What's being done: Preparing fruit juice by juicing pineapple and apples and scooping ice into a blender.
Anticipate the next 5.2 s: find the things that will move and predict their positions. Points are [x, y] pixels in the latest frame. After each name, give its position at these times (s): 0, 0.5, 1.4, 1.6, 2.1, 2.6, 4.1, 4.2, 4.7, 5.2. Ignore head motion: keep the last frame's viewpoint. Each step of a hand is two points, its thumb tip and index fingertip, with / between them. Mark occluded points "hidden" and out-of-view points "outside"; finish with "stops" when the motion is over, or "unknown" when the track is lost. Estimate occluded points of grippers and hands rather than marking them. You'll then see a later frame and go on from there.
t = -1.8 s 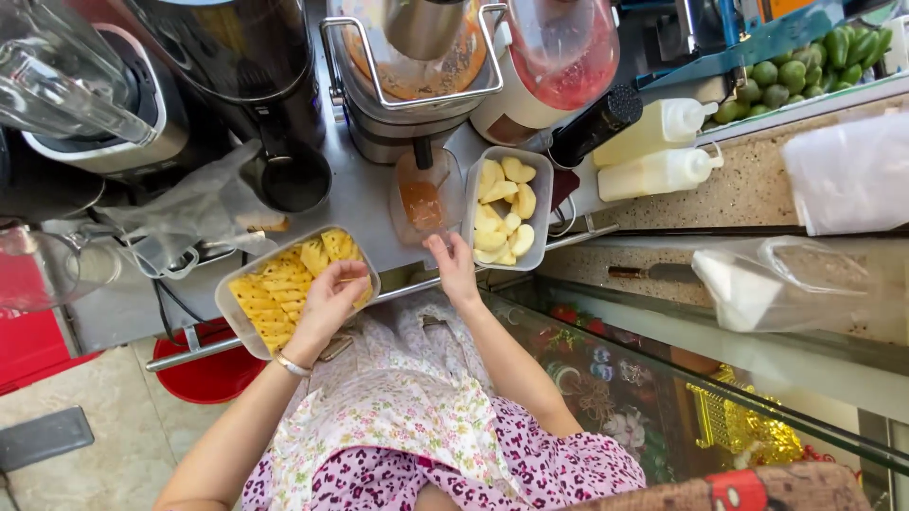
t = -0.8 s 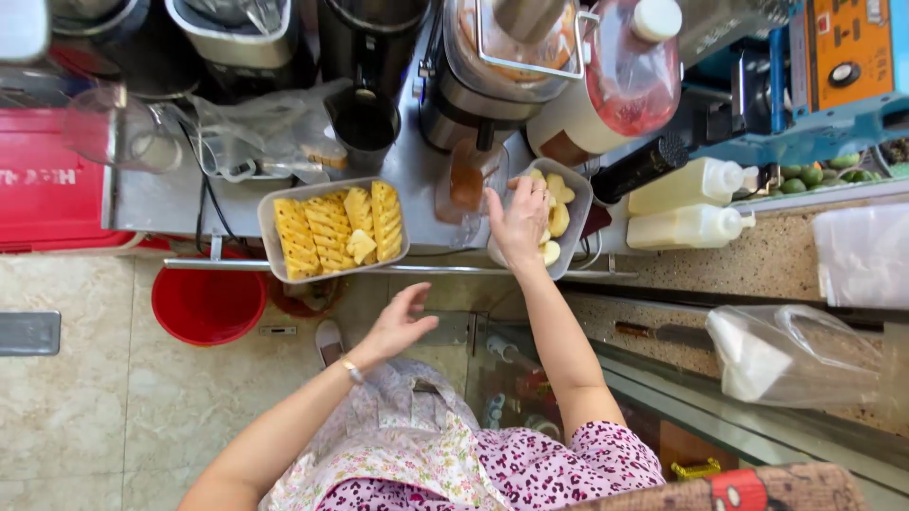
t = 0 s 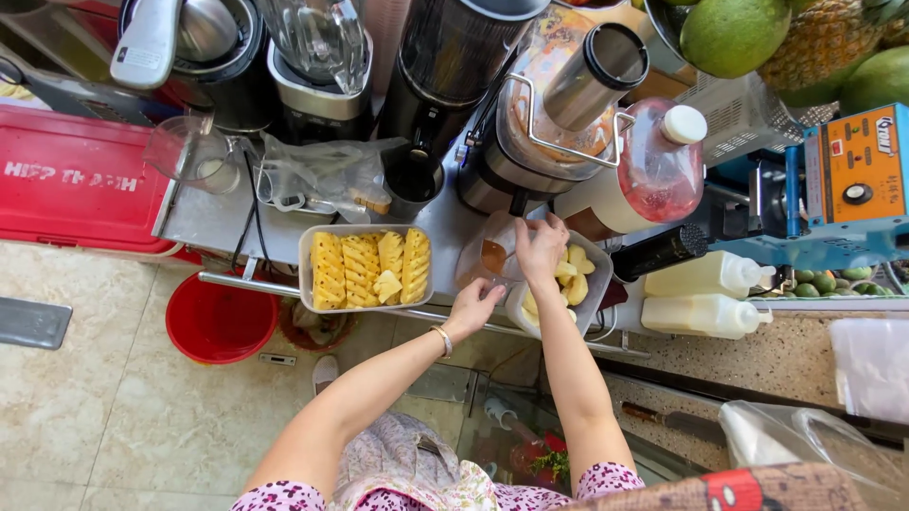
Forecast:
clear plastic pitcher: [491, 255] [380, 378] [252, 326] [267, 319] [136, 331] outside outside outside outside outside
white ice scoop: hidden hidden hidden hidden hidden hidden [150, 235] [162, 229] [210, 191] [221, 220]
left hand: [503, 290]/[493, 292] [366, 415]/[365, 423] [315, 306]/[301, 313] [315, 313]/[303, 315] [124, 360]/[138, 364] outside outside outside outside outside
right hand: [519, 222]/[529, 223] [477, 358]/[476, 349] [407, 432]/[410, 426] [401, 432]/[402, 426] [329, 383]/[334, 375] [208, 281]/[208, 292] [141, 214]/[161, 209] [165, 220]/[175, 209] [203, 188]/[214, 186] [222, 213]/[227, 214]

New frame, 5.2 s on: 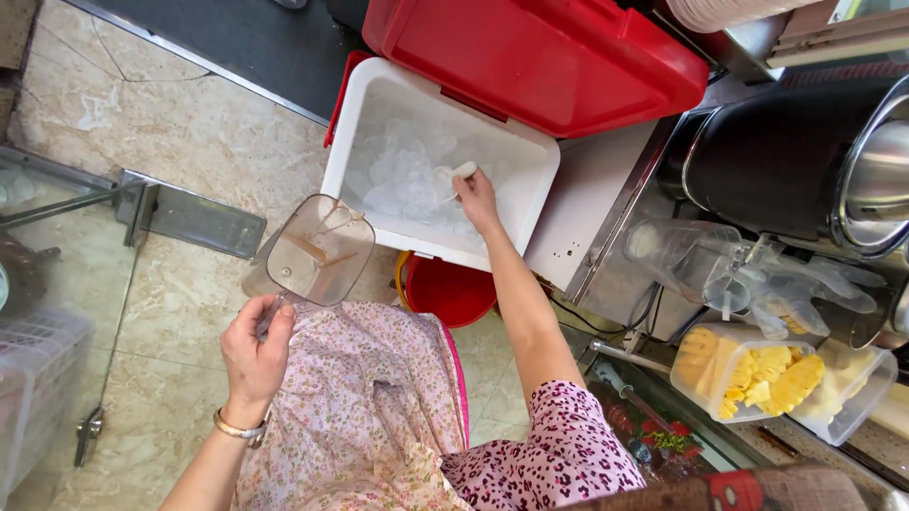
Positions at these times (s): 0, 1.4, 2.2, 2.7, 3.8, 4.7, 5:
clear plastic pitcher: [318, 251] [338, 220] [311, 231] [376, 238] [230, 274] [384, 245] [354, 257]
red cooler lid: [537, 60] [537, 60] [537, 60] [537, 60] [537, 60] [537, 60] [502, 14]
white ice scoop: [449, 185] [445, 199] [429, 182] [476, 226] [347, 198] [547, 246] [458, 192]
left hand: [287, 306]/[282, 304] [328, 284]/[300, 272] [341, 277]/[309, 268] [343, 269]/[337, 260] [211, 323]/[203, 314] [314, 250]/[322, 242] [268, 261]/[274, 259]
right hand: [455, 178]/[456, 177] [452, 187]/[454, 192] [467, 177]/[459, 170] [515, 240]/[520, 222] [380, 189]/[368, 188] [584, 272]/[586, 260] [546, 120]/[639, 87]

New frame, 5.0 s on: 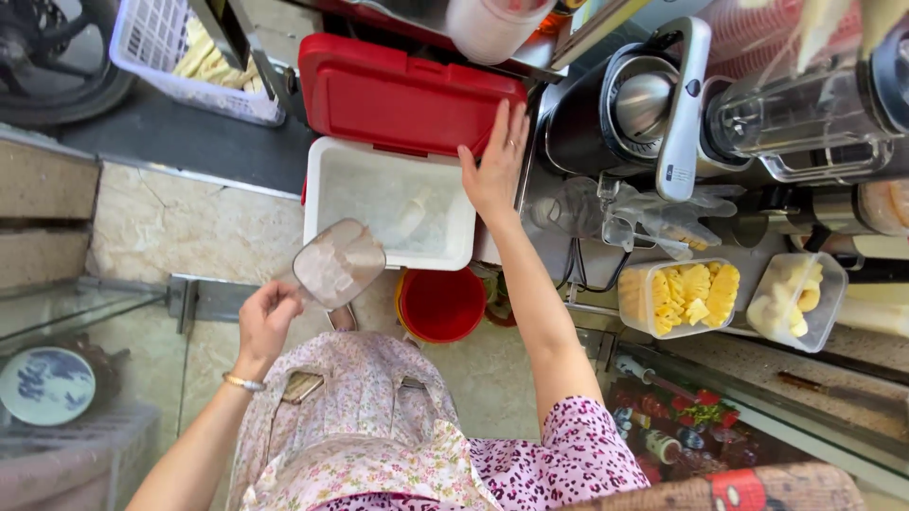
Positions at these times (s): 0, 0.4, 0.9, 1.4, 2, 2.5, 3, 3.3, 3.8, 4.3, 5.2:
clear plastic pitcher: [338, 264] [413, 347] [639, 429] [859, 397] [807, 262] [882, 266] stops
red cooler lid: [412, 97] [411, 151] [487, 250] stops
clear plastic glove: [665, 217] [665, 217] [665, 217] [665, 217] [665, 217] [665, 217] [625, 219] [689, 224] [908, 240] [899, 303] outside
left hand: [293, 301]/[298, 302] [339, 360]/[338, 359] [543, 391]/[535, 395] [784, 367]/[760, 375] [735, 299]/[725, 297] [727, 272]/[720, 254] [605, 228]/[602, 210] [667, 229]/[660, 226] outside outside outside
right hand: [463, 150]/[508, 109] [456, 201]/[469, 159] outside [683, 437]/[680, 428] [835, 290]/[829, 277] [793, 242]/[783, 247] [779, 242]/[788, 250] [824, 262]/[830, 254] [896, 296]/outside [896, 293]/[886, 292] outside

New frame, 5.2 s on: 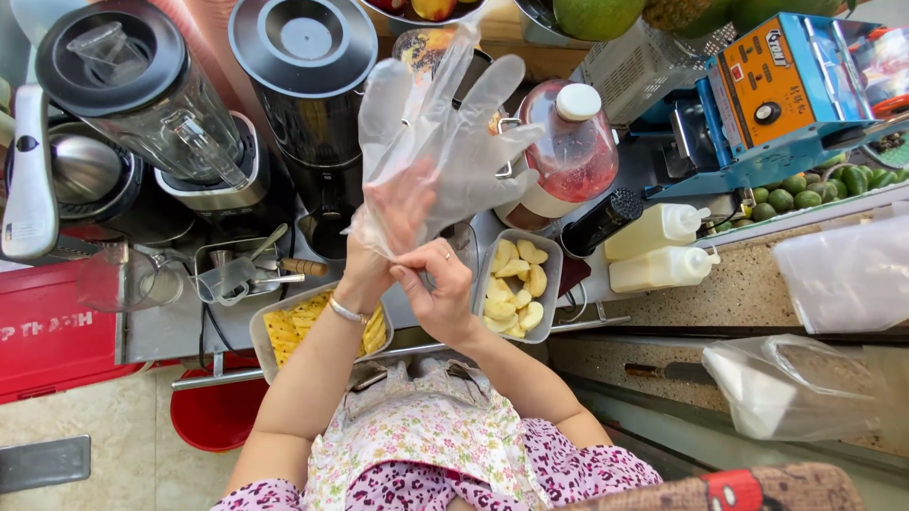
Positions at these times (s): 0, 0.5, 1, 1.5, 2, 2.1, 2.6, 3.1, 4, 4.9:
clear plastic glove: [433, 149] [473, 102] [436, 53] [442, 98] [482, 142] [486, 151] [470, 159] [505, 153] [442, 154] hidden
left hand: [368, 187]/[406, 160] [412, 102]/[471, 93] [327, 62]/[418, 40] [374, 56]/[462, 49] [418, 91]/[503, 68] [430, 104]/[508, 85] [430, 107]/[486, 70] [506, 118]/[542, 100] [396, 85]/[466, 46] [380, 210]/[378, 202]
right hand: [397, 271]/[402, 265] [428, 211]/[433, 208] [390, 193]/[396, 191] [417, 224]/[424, 223] [418, 255]/[427, 251] [420, 260]/[429, 259] [427, 285]/[439, 280] [430, 262]/[432, 255] [445, 252]/[442, 232] [526, 174]/[531, 154]

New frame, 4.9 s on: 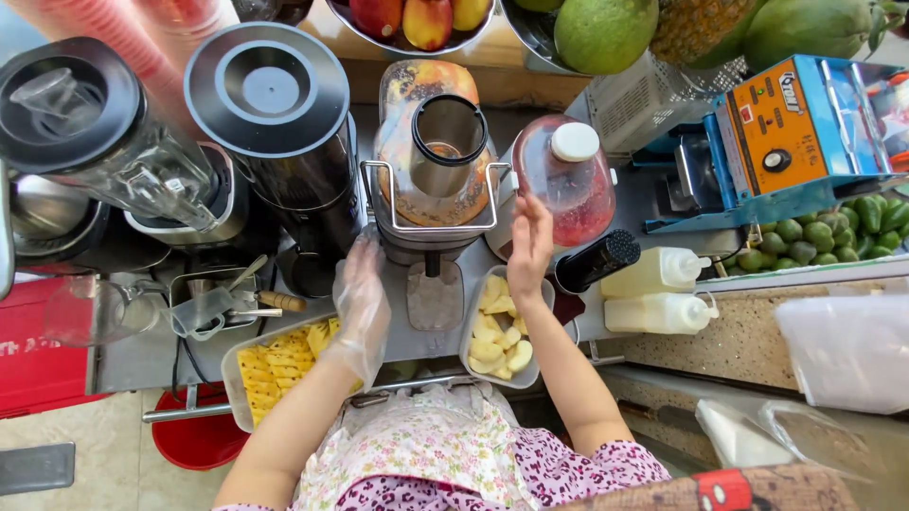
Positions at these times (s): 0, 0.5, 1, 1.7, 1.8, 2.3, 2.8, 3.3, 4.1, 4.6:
peeled pineapple spear: hidden hidden hidden hidden hidden hidden hidden [341, 324] [350, 322] [346, 346]
left hand: [369, 245]/[369, 235] [358, 195]/[383, 186] [356, 202]/[381, 195] [365, 214]/[383, 210] [369, 211]/[386, 208] [390, 232]/[393, 229] [373, 226]/[386, 222] [330, 262]/[335, 249] [366, 328]/[340, 309] [359, 333]/[330, 311]
right hand: [520, 218]/[527, 197] [493, 179]/[497, 174] [495, 176]/[499, 175] [510, 213]/[520, 189] [488, 255]/[497, 234] [472, 289]/[472, 265] [471, 293]/[471, 269] [504, 288]/[490, 278] [443, 147]/[454, 76] [547, 147]/[570, 101]

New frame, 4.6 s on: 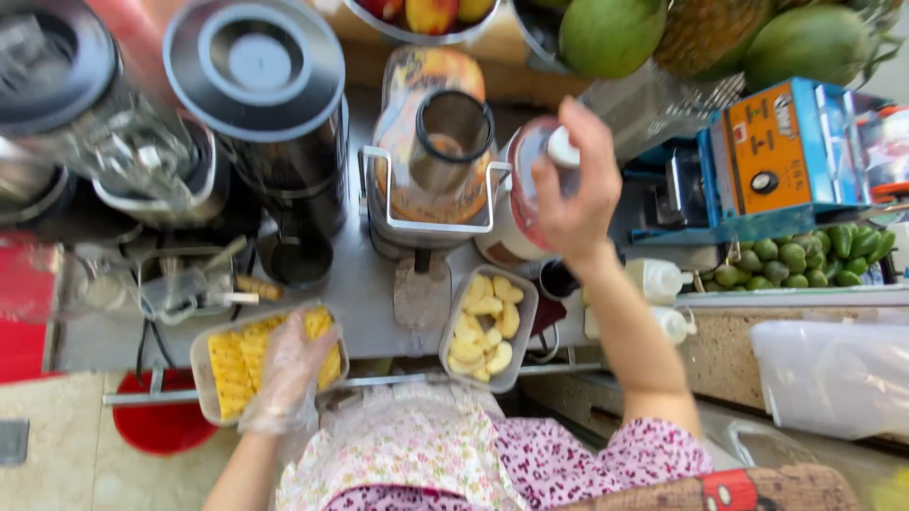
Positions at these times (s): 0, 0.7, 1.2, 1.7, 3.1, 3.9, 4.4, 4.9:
peeled pineapple spear: [322, 343] [372, 155] [462, 60] [475, 82] hidden hidden hidden hidden
black juicer pusher with steel cap: [558, 278] [588, 271] [586, 271] [589, 272] [460, 94] [455, 125] [465, 118] [483, 133]
left hand: [337, 331]/[308, 306] [374, 163]/[321, 79] [478, 67]/outside [491, 98]/[485, 5] [354, 258]/[346, 229] [304, 353]/[273, 325] [319, 339]/[283, 307] [319, 331]/[285, 314]
right hand: [541, 156]/[567, 113] [556, 290]/[596, 282] [557, 279]/[595, 278] [557, 276]/[591, 267] [431, 137]/[439, 42] [435, 155]/[440, 84] [461, 138]/[469, 88] [649, 89]/[667, 102]

